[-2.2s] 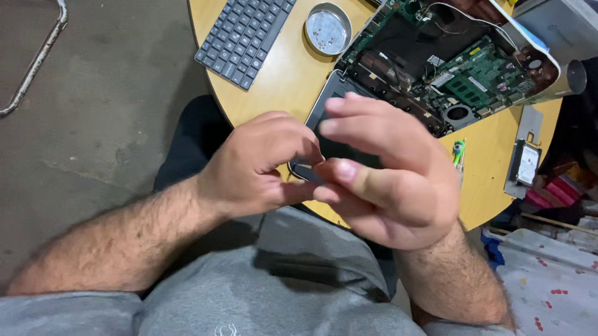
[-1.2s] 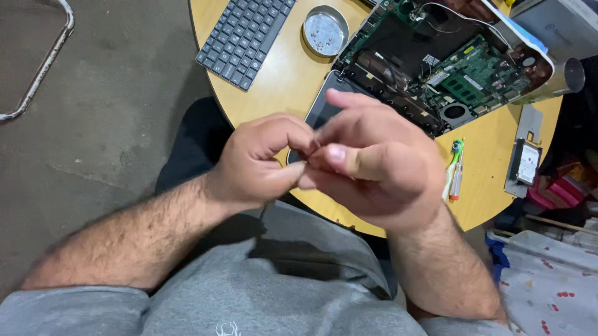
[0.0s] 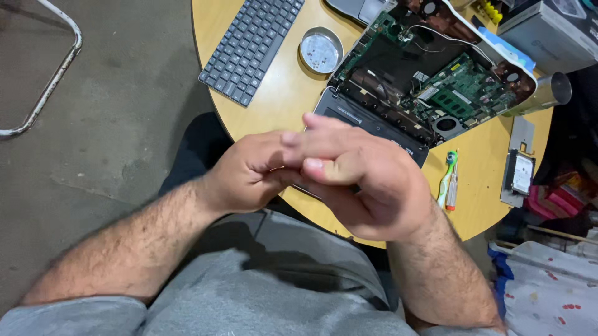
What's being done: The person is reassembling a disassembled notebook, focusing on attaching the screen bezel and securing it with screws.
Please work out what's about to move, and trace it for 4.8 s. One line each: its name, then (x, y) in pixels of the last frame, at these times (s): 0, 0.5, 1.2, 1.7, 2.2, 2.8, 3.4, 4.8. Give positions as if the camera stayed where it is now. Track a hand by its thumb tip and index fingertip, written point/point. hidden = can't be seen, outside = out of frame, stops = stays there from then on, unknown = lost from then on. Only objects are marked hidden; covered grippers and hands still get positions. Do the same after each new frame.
orange-handled screwdriver: hidden hidden (328, 175) (316, 176) (321, 174) (417, 199) (525, 227) (573, 238)
left hand: (299, 179)/(315, 172) (296, 181)/(311, 181) (312, 179)/(321, 185) (320, 196)/(318, 175) (300, 189)/(305, 152) (260, 178)/(271, 158) (284, 181)/(285, 162) (303, 149)/(304, 146)
right hand: (308, 179)/(311, 174) (310, 188)/(310, 177) (316, 196)/(342, 186) (314, 192)/(328, 182) (316, 186)/(329, 178) (301, 181)/(308, 168) (501, 252)/(555, 245) (589, 254)/outside

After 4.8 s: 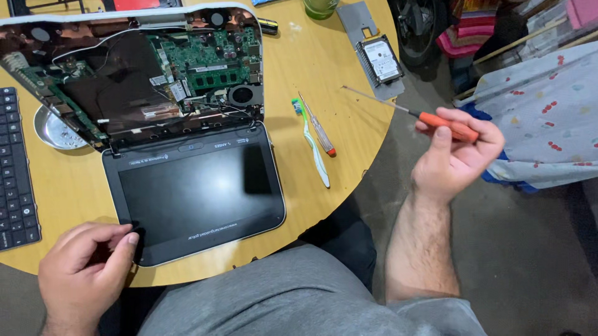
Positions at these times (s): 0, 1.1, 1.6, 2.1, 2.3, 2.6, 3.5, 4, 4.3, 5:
orange-handled screwdriver: (425, 118) (350, 222) (346, 240) (343, 249) (361, 227) (347, 158) (273, 123) (269, 125) (264, 125) (249, 128)
left hand: (132, 233)/(129, 231) (230, 245)/(239, 245) (241, 273)/(243, 266) (252, 282)/(246, 246) (218, 251)/(207, 215) (125, 175)/(111, 158) (122, 178)/(108, 154) (123, 178)/(106, 155) stops
right hand: (445, 125)/(474, 126) (385, 229)/(409, 203) (376, 251)/(403, 222) (374, 260)/(403, 234) (394, 241)/(431, 218) (373, 172)/(417, 155) (296, 129)/(316, 101) (291, 133)/(308, 104) (285, 133)/(304, 105) (269, 136)/(282, 110)

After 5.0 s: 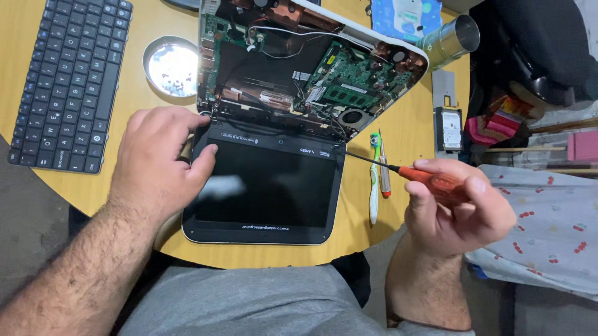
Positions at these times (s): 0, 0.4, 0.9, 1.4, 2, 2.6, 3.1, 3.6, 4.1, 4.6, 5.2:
orange-handled screwdriver: (406, 173) (403, 167) (410, 160) (413, 148) (423, 144) (427, 143) (416, 144) (422, 139) (426, 144) (423, 141) (421, 138)
right hand: (414, 185)/(475, 183) (428, 185)/(474, 173) (430, 166)/(480, 164) (455, 160)/(485, 149) (444, 149)/(496, 131) (465, 149)/(496, 143) (442, 148)/(480, 133) (440, 143)/(491, 133) (468, 148)/(497, 142) (454, 139)/(493, 135) (427, 143)/(476, 126)

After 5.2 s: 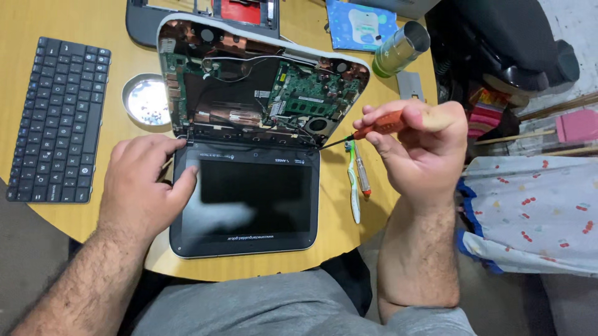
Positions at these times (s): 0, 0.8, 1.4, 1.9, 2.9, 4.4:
orange-handled screwdriver: (363, 133) (463, 260) (322, 270) (270, 300) (320, 307) (311, 302)
left hand: (190, 169)/(183, 143) (188, 161)/(182, 142) (202, 260)/(213, 255) (194, 288)/(199, 284) (241, 285)/(254, 288) (230, 293)/(230, 294)
right hand: (371, 137)/(402, 116) (488, 289)/(521, 277) (381, 286)/(402, 263) (403, 204)/(400, 200) (400, 167)/(395, 175) (315, 315)/(303, 289)

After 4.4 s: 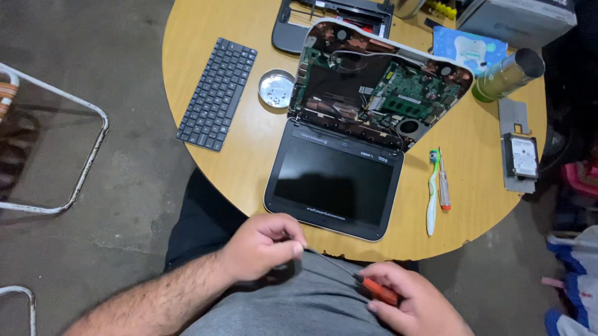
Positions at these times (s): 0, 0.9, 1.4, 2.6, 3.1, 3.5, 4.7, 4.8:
orange-handled screwdriver: (368, 284) (408, 278) (407, 276) (404, 284) (398, 290) (404, 285) (433, 220) (430, 213)
left hand: (302, 247)/(302, 247) (295, 224)/(297, 224) (293, 225)/(295, 222) (292, 224)/(295, 224) (290, 222)/(293, 222) (293, 229)/(294, 227) (288, 178)/(293, 154) (282, 171)/(284, 148)
right hand: (367, 303)/(359, 278) (431, 302)/(434, 284) (430, 298)/(432, 283) (424, 309)/(427, 295) (416, 317)/(420, 304) (426, 312)/(428, 293) (463, 242)/(494, 230) (459, 232)/(493, 220)

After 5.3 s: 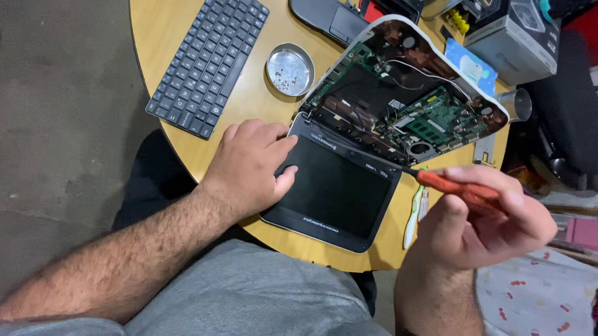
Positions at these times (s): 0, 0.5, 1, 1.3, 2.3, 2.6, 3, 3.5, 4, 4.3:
orange-handled screwdriver: (423, 177) (395, 148) (387, 142) (383, 138) (358, 124) (363, 109) (368, 105) (360, 108) (372, 98) (376, 107)
left hand: (292, 173)/(295, 142) (290, 168)/(289, 141) (290, 168)/(286, 145) (290, 169)/(287, 144) (289, 168)/(287, 142) (288, 167)/(281, 150) stops
right hand: (457, 199)/(511, 200) (423, 161)/(468, 150) (415, 152)/(455, 141) (413, 147)/(449, 134) (403, 138)/(418, 113) (393, 107)/(424, 83) (417, 109)/(437, 76) (384, 114)/(424, 90) (405, 98)/(444, 73) (394, 103)/(448, 93)

